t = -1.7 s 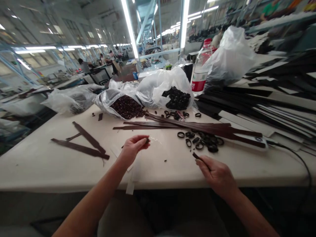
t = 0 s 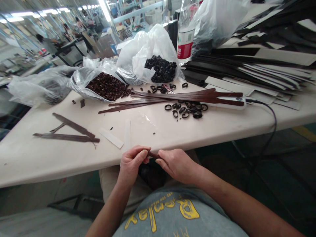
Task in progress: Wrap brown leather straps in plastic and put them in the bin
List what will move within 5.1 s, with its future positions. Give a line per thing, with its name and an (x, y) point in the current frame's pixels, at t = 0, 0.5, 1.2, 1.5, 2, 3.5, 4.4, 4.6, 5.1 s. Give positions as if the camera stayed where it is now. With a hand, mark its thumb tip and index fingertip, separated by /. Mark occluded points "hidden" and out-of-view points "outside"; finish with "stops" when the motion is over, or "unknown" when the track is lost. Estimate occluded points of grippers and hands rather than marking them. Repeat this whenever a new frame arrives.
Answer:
brown leather strap: (156, 156) (154, 157) (151, 167) (152, 163) (151, 172) (144, 163) (138, 162) (136, 160) (135, 164)
small brown keeper loop: (149, 153) (144, 153) (146, 163) (144, 161) (152, 171) (151, 164) hidden hidden hidden
left hand: (147, 151)/(149, 150) (142, 151)/(144, 148) (144, 162)/(147, 157) (142, 161)/(144, 155) (152, 180)/(152, 167) (151, 166)/(152, 163) (149, 165)/(150, 162) (137, 160)/(138, 157) (152, 169)/(152, 163)
right hand: (157, 160)/(161, 163) (156, 164)/(158, 162) (156, 171)/(162, 181) (153, 168)/(160, 170) (154, 175)/(163, 186) (148, 170)/(152, 172) (152, 174)/(156, 171) (160, 172)/(163, 169) (158, 174)/(163, 176)

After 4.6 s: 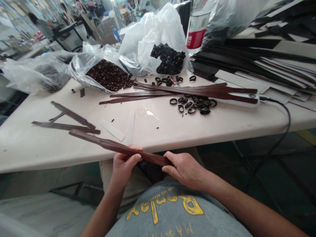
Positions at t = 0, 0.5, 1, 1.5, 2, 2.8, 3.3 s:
brown leather strap: (138, 154) (136, 158) (124, 151) (139, 158) (144, 157) stops
left hand: (140, 154)/(140, 151) (154, 164)/(154, 158) (146, 157)/(145, 153) (154, 164)/(154, 157) (157, 161)/(157, 155) (158, 162)/(157, 157) (162, 163)/(160, 158)
right hand: (162, 167)/(165, 164) (160, 169)/(165, 171) (161, 168)/(165, 164) (160, 169)/(165, 170) (159, 168)/(164, 164) (156, 168)/(162, 165) (154, 166)/(161, 164)

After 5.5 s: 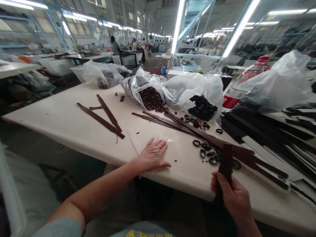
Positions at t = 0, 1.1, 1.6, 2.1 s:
left hand: (172, 166)/(169, 146) (155, 122)/(151, 128) (148, 119)/(149, 120) (159, 123)/(159, 123)

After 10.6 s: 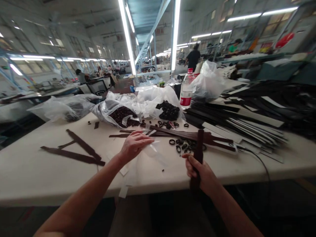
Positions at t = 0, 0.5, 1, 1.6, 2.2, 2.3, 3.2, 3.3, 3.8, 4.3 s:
brown leather strap: (197, 165) (177, 166) (182, 164) (177, 190) (170, 196) (171, 195) (163, 176) (170, 173) (164, 176) (157, 168)
clear plastic sleeve: (156, 150) (158, 157) (152, 159) (137, 162) (135, 163) (135, 164) (149, 131) (161, 139) (165, 158) (150, 161)
left hand: (148, 142)/(154, 142) (150, 145)/(155, 139) (158, 162)/(157, 166) (153, 158)/(151, 163) (150, 157)/(150, 159) (151, 157)/(150, 160) (159, 160)/(159, 162) (169, 171)/(170, 173) (162, 166)/(164, 167) (168, 177)/(168, 174)
right hand: (188, 156)/(183, 157) (164, 163)/(167, 165) (169, 161)/(170, 164) (170, 187)/(170, 206) (164, 195)/(165, 212) (164, 194)/(165, 211) (168, 187)/(165, 196) (170, 182)/(167, 191) stops

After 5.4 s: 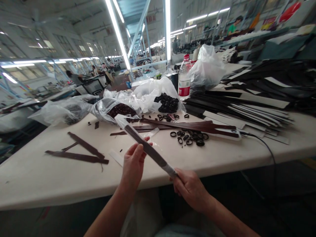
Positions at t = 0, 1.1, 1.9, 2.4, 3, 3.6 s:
brown leather strap: (160, 161) (166, 166) (165, 168) (165, 168) (168, 167) (170, 173)
clear plastic sleeve: (156, 157) (166, 166) (166, 170) (167, 170) (171, 169) (171, 174)
left hand: (149, 149)/(151, 144) (157, 154)/(160, 153) (157, 155)/(159, 151) (152, 150)/(155, 148) (169, 166)/(174, 166) (150, 150)/(152, 152)
right hand: (172, 175)/(172, 185) (167, 173)/(169, 184) (168, 174)/(169, 184) (168, 174)/(168, 183) (169, 170)/(170, 180) (173, 179)/(176, 189)

